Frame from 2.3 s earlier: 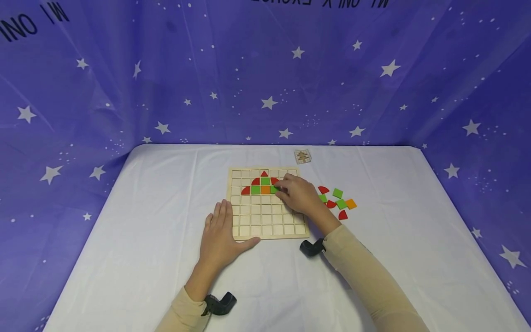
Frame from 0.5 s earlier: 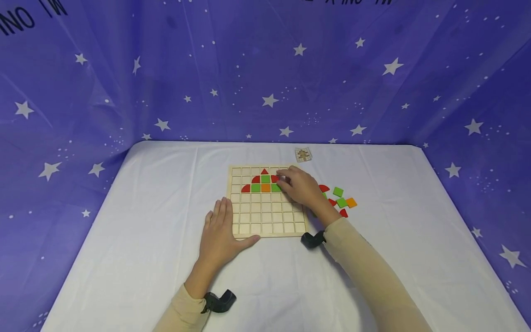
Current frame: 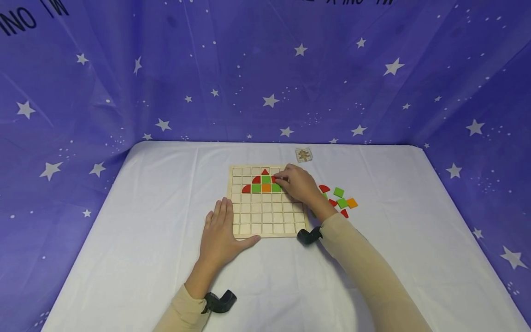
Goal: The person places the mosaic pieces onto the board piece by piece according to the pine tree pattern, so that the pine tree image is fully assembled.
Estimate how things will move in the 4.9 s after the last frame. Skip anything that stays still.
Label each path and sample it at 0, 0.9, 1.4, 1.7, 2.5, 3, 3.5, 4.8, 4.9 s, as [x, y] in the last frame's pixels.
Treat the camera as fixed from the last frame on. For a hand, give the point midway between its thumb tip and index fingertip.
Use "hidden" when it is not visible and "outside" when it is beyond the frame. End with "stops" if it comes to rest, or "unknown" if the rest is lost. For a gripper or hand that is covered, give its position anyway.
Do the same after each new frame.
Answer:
red quarter-circle mosaic tile: [324, 188] [324, 188] [324, 188] [324, 188] [324, 187] [324, 185] [324, 183] [285, 185] [285, 185]
right hand: [272, 180] [278, 181] [313, 180] [326, 183] [323, 186] [322, 187] [322, 186] [281, 188] [281, 188]

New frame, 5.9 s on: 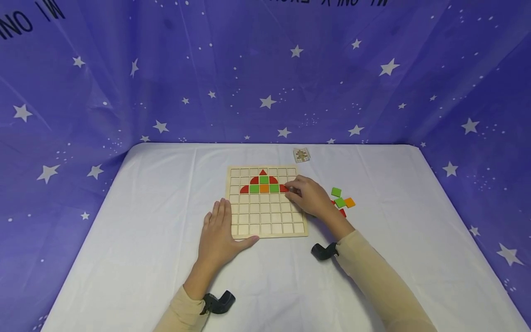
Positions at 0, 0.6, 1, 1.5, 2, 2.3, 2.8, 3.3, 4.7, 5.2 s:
red quarter-circle mosaic tile: [327, 218] [327, 218] [327, 218] [327, 218] [329, 219] [328, 216] [328, 218] [328, 219] [260, 198] [256, 197]
right hand: [284, 191] [307, 202] [315, 202] [323, 210] [329, 221] [328, 222] [328, 221] [326, 222] [259, 202] [253, 200]

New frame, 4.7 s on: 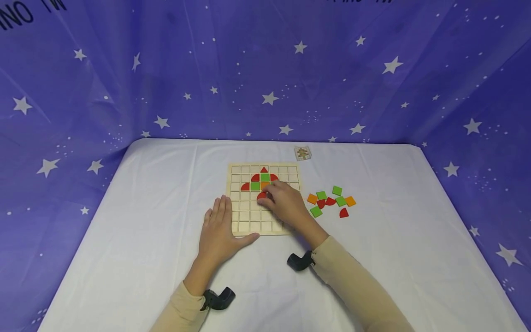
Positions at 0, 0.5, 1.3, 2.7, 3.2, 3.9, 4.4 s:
right hand: [260, 199] [254, 197] [252, 199] [323, 197] stops

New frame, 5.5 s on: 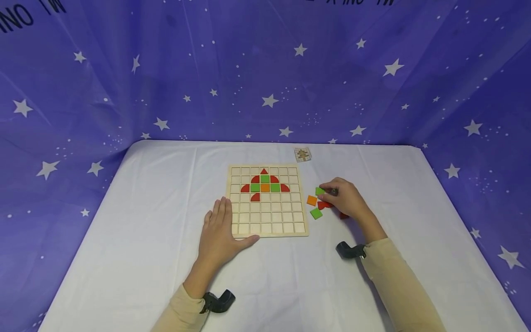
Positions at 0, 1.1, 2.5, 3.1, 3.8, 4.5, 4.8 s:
green square mosaic tile: [319, 192] [305, 188] [266, 196] stops
right hand: [319, 193] [303, 190] [263, 197] [263, 198] [263, 201] [293, 199] [313, 198]

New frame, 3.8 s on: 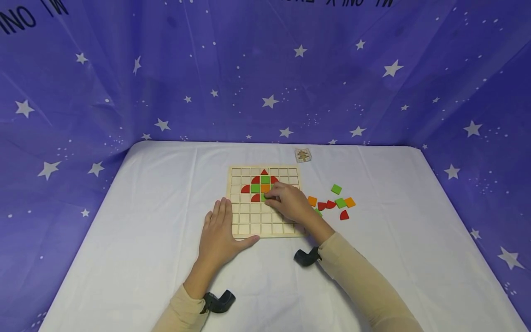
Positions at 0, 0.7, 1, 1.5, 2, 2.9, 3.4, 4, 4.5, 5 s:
right hand: [263, 201] [293, 200] [313, 199] [328, 201] [323, 207] [321, 209] stops

